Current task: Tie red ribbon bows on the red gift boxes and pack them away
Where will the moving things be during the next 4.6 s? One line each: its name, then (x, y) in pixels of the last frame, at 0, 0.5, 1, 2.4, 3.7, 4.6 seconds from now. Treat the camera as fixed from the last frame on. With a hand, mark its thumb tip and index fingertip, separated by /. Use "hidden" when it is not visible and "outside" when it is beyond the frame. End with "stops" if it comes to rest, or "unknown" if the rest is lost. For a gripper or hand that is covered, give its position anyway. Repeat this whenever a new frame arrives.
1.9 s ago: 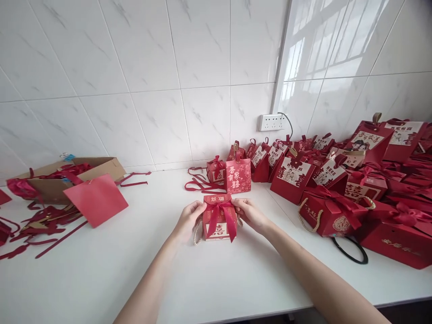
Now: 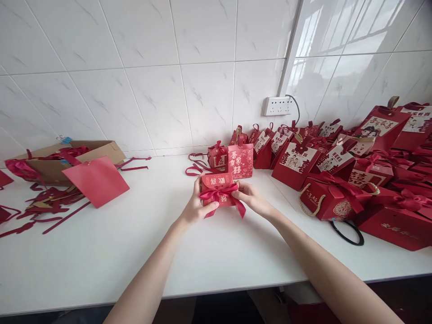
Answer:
red gift box with gold rope handles: (218, 191) (219, 193) (218, 194) (223, 191) (232, 211) (223, 212)
red satin ribbon: (219, 193) (219, 194) (220, 195) (223, 190) (228, 190) (228, 195)
left hand: (219, 202)/(205, 173) (219, 199)/(210, 176) (221, 196)/(208, 180) (209, 189)/(197, 199) (166, 178)/(161, 193) (204, 191)/(203, 192)
right hand: (230, 191)/(234, 195) (231, 186)/(240, 199) (233, 184)/(241, 199) (242, 185)/(248, 187) (278, 174)/(279, 170) (260, 169)/(259, 179)

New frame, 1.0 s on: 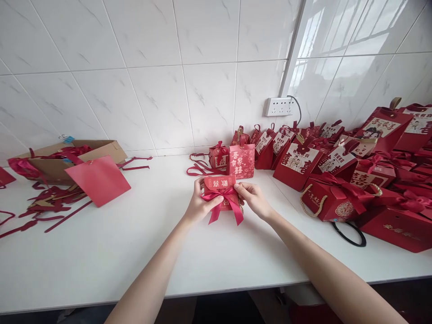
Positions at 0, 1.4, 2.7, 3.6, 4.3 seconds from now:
red gift box with gold rope handles: (220, 193) (225, 191) (234, 211) (225, 212) (224, 213)
red satin ribbon: (221, 194) (225, 190) (230, 190) (230, 194) (225, 200)
left hand: (223, 195)/(210, 179) (211, 188)/(199, 198) (168, 177)/(163, 192) (206, 191)/(205, 192) (214, 198)/(203, 206)
right hand: (235, 184)/(243, 199) (244, 185)/(250, 187) (280, 174)/(282, 170) (263, 169)/(261, 179) (237, 201)/(248, 208)

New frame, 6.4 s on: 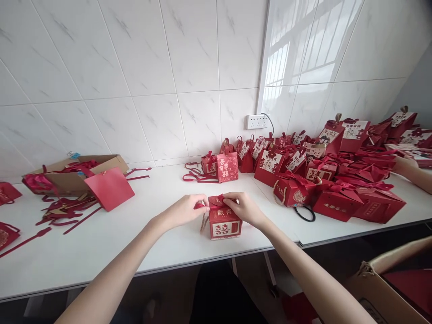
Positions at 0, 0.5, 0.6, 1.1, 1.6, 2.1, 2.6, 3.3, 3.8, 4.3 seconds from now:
red gift box with gold rope handles: (225, 220) (224, 221) (224, 222) (224, 220) (224, 220) (224, 221) (225, 221) (243, 217) stops
red satin ribbon: (216, 202) (219, 201) (218, 201) (218, 198) (220, 200) (221, 200) (222, 201) (242, 199) stops
left hand: (210, 207)/(207, 211) (218, 199)/(212, 207) (218, 198)/(214, 206) (221, 187)/(222, 191) (220, 194)/(219, 197) (218, 203)/(221, 199) (227, 205)/(225, 204) (242, 194)/(244, 203) stops
right hand: (224, 199)/(222, 206) (226, 199)/(219, 203) (226, 199)/(221, 201) (225, 198)/(218, 202) (224, 199)/(219, 203) (227, 200)/(223, 203) (228, 199)/(224, 201) (247, 193)/(243, 193) (247, 203)/(245, 204) (249, 201)/(246, 201)

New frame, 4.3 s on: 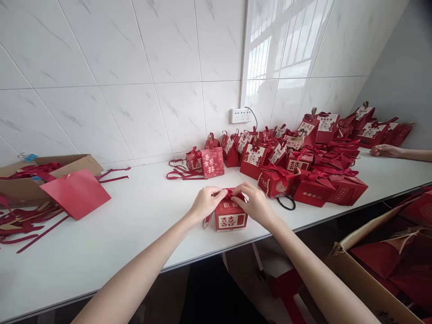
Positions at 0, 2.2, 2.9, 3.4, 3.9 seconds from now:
left hand: (227, 190)/(227, 199) (222, 201)/(223, 201) (214, 197)/(216, 198) (213, 202)/(215, 200) (215, 204)/(218, 205)
right hand: (234, 196)/(231, 197) (232, 204)/(228, 203) (236, 191)/(237, 201) (237, 197)/(243, 208) (236, 204)/(240, 209)

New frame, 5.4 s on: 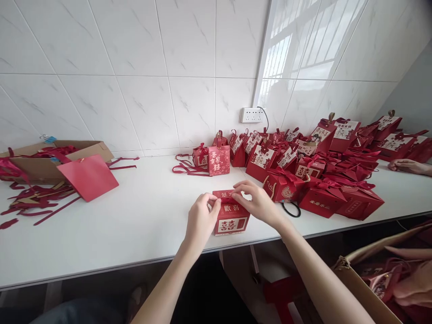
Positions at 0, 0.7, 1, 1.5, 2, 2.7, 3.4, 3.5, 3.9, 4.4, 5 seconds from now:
left hand: (219, 200)/(218, 204) (221, 215)/(223, 216) (219, 212)/(219, 217) (225, 207)/(216, 220) (221, 208)/(216, 212) (220, 209)/(229, 202) (221, 204)/(216, 212) (220, 204)/(214, 210) (218, 204)/(212, 207) (216, 206)/(216, 210) (216, 205)/(211, 214)
right hand: (234, 193)/(232, 196) (214, 204)/(218, 207) (214, 192)/(217, 196) (242, 209)/(257, 229) (231, 190)/(237, 194) (216, 188)/(219, 191) (241, 204)/(241, 208) (241, 201)/(242, 205) (243, 203)/(243, 201) (242, 202)/(240, 206) (250, 198)/(251, 201)

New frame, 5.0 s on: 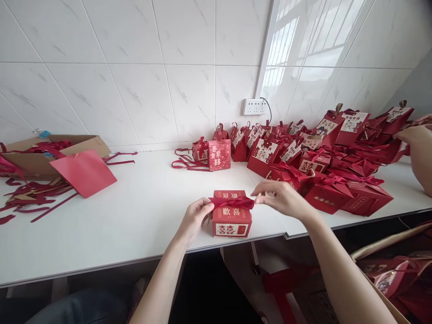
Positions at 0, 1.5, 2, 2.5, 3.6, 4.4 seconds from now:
left hand: (216, 203)/(211, 212) (224, 204)/(212, 216) (223, 204)/(212, 216) (224, 204)/(213, 217) (219, 206)/(207, 220) (215, 207)/(208, 219)
right hand: (252, 195)/(253, 198) (246, 212)/(252, 218) (253, 211)/(250, 210) (254, 205)/(257, 219) (241, 221)/(257, 226) (248, 206)/(258, 217)

